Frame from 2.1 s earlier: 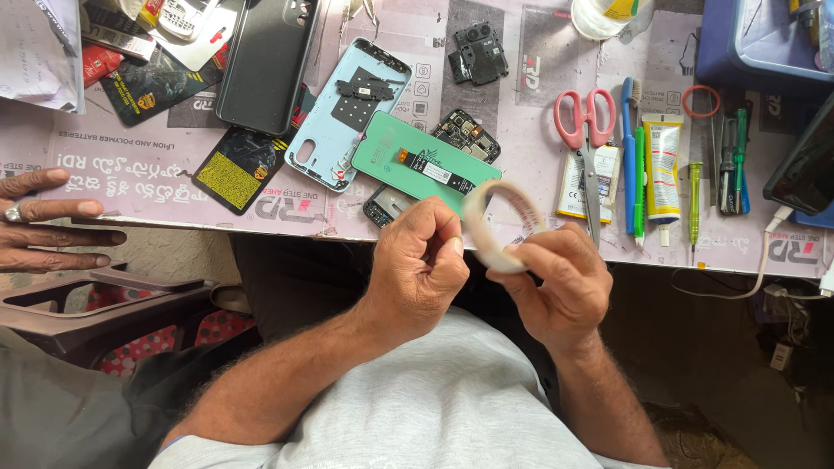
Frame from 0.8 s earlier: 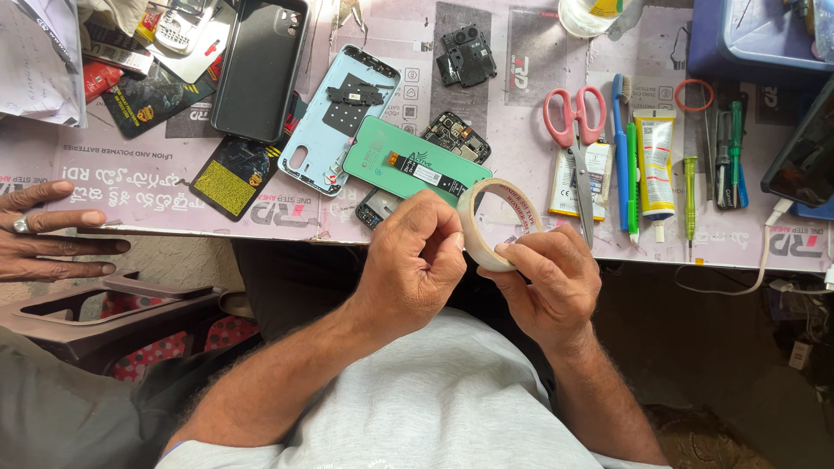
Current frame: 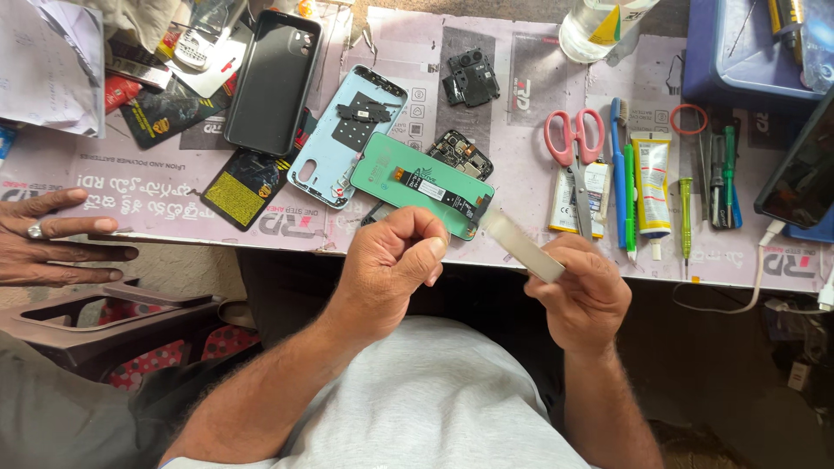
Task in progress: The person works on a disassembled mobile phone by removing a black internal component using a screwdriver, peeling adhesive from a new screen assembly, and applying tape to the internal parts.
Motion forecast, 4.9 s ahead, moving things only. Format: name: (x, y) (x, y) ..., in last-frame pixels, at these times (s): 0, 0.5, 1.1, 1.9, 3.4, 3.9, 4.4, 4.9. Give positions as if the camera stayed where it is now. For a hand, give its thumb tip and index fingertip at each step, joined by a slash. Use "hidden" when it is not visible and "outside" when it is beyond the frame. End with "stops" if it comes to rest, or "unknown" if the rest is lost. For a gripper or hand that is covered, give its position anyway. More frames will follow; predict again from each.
roll of clear tape: (523, 245) (574, 146) (580, 134) stops
green-backed phone screen assembly: (422, 185) (422, 185) (422, 185) (422, 185) (425, 187) (423, 189) (427, 186) (434, 199)
small piece of clear tape: hidden hidden (447, 244) (466, 248) hidden (519, 167) (523, 160) (550, 138)
left hand: (441, 244)/(442, 249) (430, 244)/(433, 252) (435, 242)/(431, 255) (455, 248)/(449, 258) (452, 238)/(503, 182) (450, 237)/(504, 165) (460, 230)/(505, 148) (498, 173)/(501, 157)
right hand: (531, 288)/(543, 257) (538, 176)/(572, 161) (471, 248)/(498, 240) (470, 242)/(474, 236) (540, 236)/(537, 211) (489, 219)/(520, 174) (487, 212)/(519, 169) (503, 219)/(552, 149)

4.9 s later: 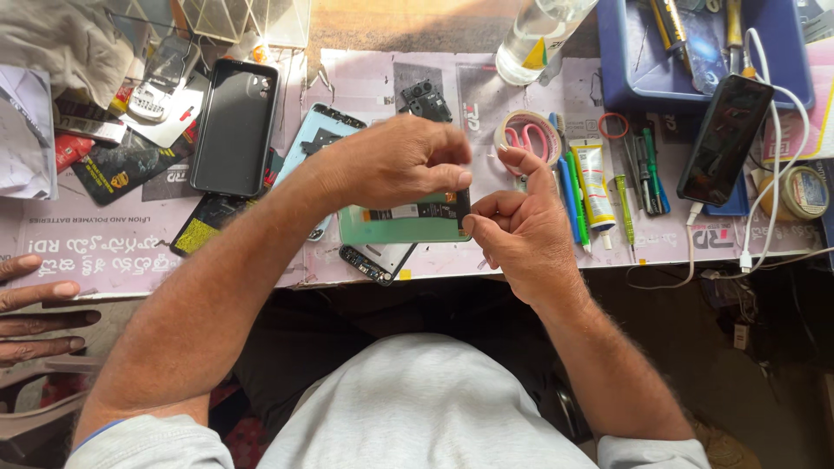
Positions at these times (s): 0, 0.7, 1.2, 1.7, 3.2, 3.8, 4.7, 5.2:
green-backed phone screen assembly: (405, 212) (388, 180) (387, 184) (380, 184) (376, 185) (380, 183) stops
small piece of clear tape: (502, 147) hidden hidden (462, 187) (443, 182) stops
left hand: (462, 182)/(461, 167) (434, 151)/(440, 161) (435, 162)/(439, 172) (428, 164)/(438, 162) (422, 176)/(425, 168) (427, 176)/(423, 171) stops
right hand: (471, 223)/(504, 157) (493, 149)/(485, 135) (493, 170)/(479, 172) (472, 191)/(464, 187) (449, 191)/(454, 184) stops

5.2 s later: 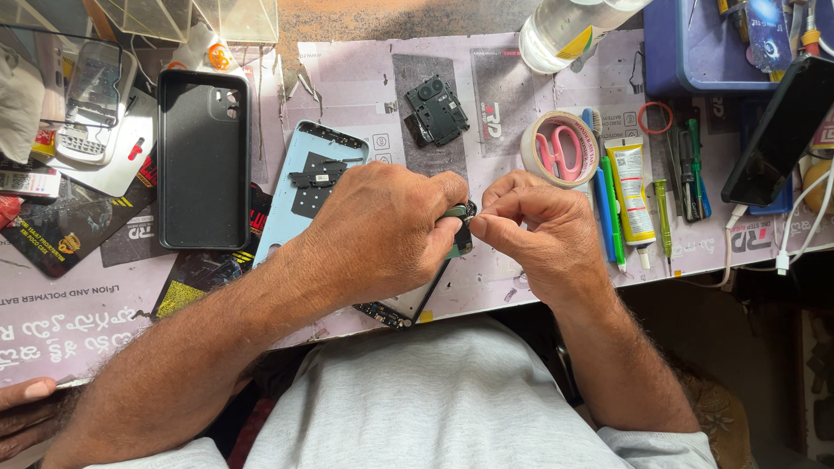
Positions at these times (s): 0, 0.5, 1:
small piece of clear tape: (469, 219) (492, 211) (509, 151)
left hand: (454, 228)/(450, 217) (452, 213)/(452, 199) (434, 155)/(452, 158)
right hand: (475, 230)/(483, 228) (498, 225)/(501, 212) (476, 229)/(521, 154)

